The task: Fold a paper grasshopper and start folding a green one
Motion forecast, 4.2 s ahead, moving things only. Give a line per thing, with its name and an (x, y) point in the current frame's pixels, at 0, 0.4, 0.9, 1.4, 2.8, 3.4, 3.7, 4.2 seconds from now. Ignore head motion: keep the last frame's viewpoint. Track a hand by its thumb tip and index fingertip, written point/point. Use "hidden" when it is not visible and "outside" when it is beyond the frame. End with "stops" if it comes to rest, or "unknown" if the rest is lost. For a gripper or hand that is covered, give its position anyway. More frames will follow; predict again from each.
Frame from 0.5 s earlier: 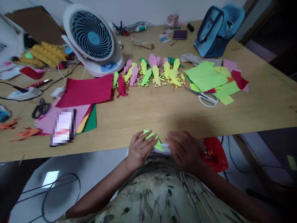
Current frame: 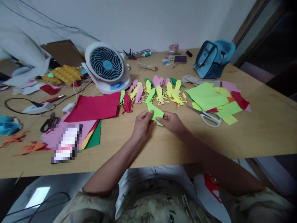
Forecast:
folded lime green paper: (156, 114) (155, 118) (158, 118) (156, 117) (155, 120) (149, 116) (152, 117) (149, 117)
left hand: (155, 112)/(155, 114) (156, 115)/(155, 116) (157, 117)/(155, 120) (149, 111)/(153, 116) (159, 118)/(156, 119) (153, 113)/(151, 115) (154, 115)/(152, 117) (152, 113)/(150, 114)
right hand: (154, 120)/(154, 118) (156, 121)/(156, 122) (159, 120)/(161, 123) (163, 117)/(161, 118) (155, 122)/(160, 128) (152, 128)/(152, 132) (152, 129)/(152, 132) (153, 129)/(154, 134)

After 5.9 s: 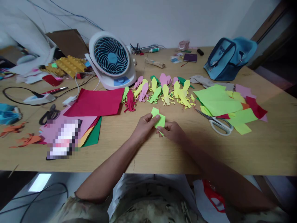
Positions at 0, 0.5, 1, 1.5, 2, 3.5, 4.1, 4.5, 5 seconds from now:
right hand: (155, 129)/(157, 134) (156, 133)/(159, 139) (160, 123)/(166, 127) (165, 116)/(167, 116) (164, 117)/(167, 117) (166, 115)/(167, 122) (161, 122)/(162, 119) (163, 120)/(164, 114) (163, 119)/(163, 115)

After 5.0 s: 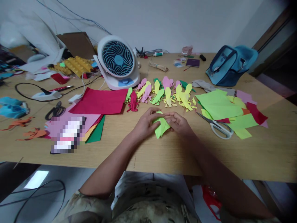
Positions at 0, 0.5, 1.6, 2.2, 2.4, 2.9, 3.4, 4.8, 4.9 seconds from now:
folded lime green paper: (161, 126) (163, 126) (162, 130) (162, 128) (162, 128) (162, 130) (161, 130) (162, 134) (162, 134)
left hand: (159, 122)/(166, 117) (158, 119)/(158, 119) (164, 122)/(164, 121) (160, 116)/(159, 119) (160, 123)/(159, 122) (158, 129)/(161, 124) (161, 119)/(158, 122) (167, 148)/(162, 134) (165, 148)/(160, 134)
right hand: (165, 120)/(165, 116) (165, 120)/(166, 120) (161, 131)/(161, 125) (162, 132)/(163, 126) (163, 132)/(163, 126) (163, 135)/(162, 127) (162, 135)/(160, 128) (170, 138)/(165, 134) (170, 137)/(164, 133)

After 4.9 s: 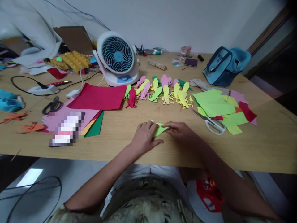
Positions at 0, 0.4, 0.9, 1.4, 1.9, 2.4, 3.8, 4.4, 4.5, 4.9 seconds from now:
left hand: (162, 142)/(158, 129) (157, 136)/(155, 138) (160, 137)/(158, 137) (158, 133)/(157, 134) (159, 131)/(165, 128) (161, 128)/(161, 126) (162, 127)/(163, 126) (161, 126)/(162, 126) (161, 124)/(161, 124) (163, 120)/(158, 120)
right hand: (167, 132)/(162, 128) (171, 135)/(165, 133) (169, 137)/(168, 138) (170, 133)/(170, 134) (169, 129)/(169, 128) (164, 125)/(164, 121) (164, 121)/(166, 122) (167, 118)/(166, 122) (167, 118)/(165, 121) (161, 125)/(161, 125)

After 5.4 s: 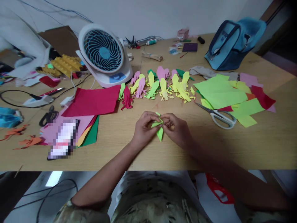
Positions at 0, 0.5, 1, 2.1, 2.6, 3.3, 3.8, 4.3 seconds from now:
folded lime green paper: (159, 127) (159, 126) (159, 126) (158, 126) (159, 127) (158, 137) (159, 137) (161, 135)
left hand: (162, 124)/(160, 122) (158, 122)/(158, 123) (162, 125)/(161, 124) (162, 126)/(162, 125) (162, 125)/(163, 124) (161, 132)/(162, 130) (153, 144)/(160, 144) (159, 146)/(172, 145)
right hand: (163, 126)/(160, 119) (162, 127)/(161, 119) (163, 125)/(165, 124) (165, 125)/(165, 127) (164, 125)/(164, 128) (164, 133)/(161, 131) (163, 131)/(163, 132) (162, 129)/(162, 130)

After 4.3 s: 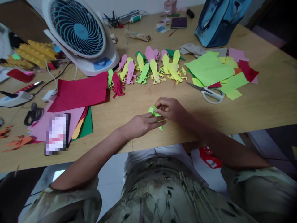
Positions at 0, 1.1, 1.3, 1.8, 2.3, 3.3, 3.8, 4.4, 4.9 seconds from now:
folded lime green paper: (156, 116) (156, 117) (157, 117) (157, 118) (157, 118) (157, 120) (156, 120) stops
left hand: (155, 126)/(167, 124) (153, 128)/(162, 125) (153, 128)/(160, 125) (152, 128)/(160, 124) (151, 125)/(163, 118) (160, 114)/(158, 114) (154, 116)/(158, 115) (153, 118)/(156, 120) (155, 121)/(159, 121)
right hand: (157, 111)/(157, 111) (162, 118)/(159, 119) (163, 120)/(161, 122) (164, 122)/(163, 124) (171, 127)/(167, 126) (161, 112)/(158, 113) (162, 119)/(158, 122) (163, 121)/(161, 124) (164, 122)/(159, 122)

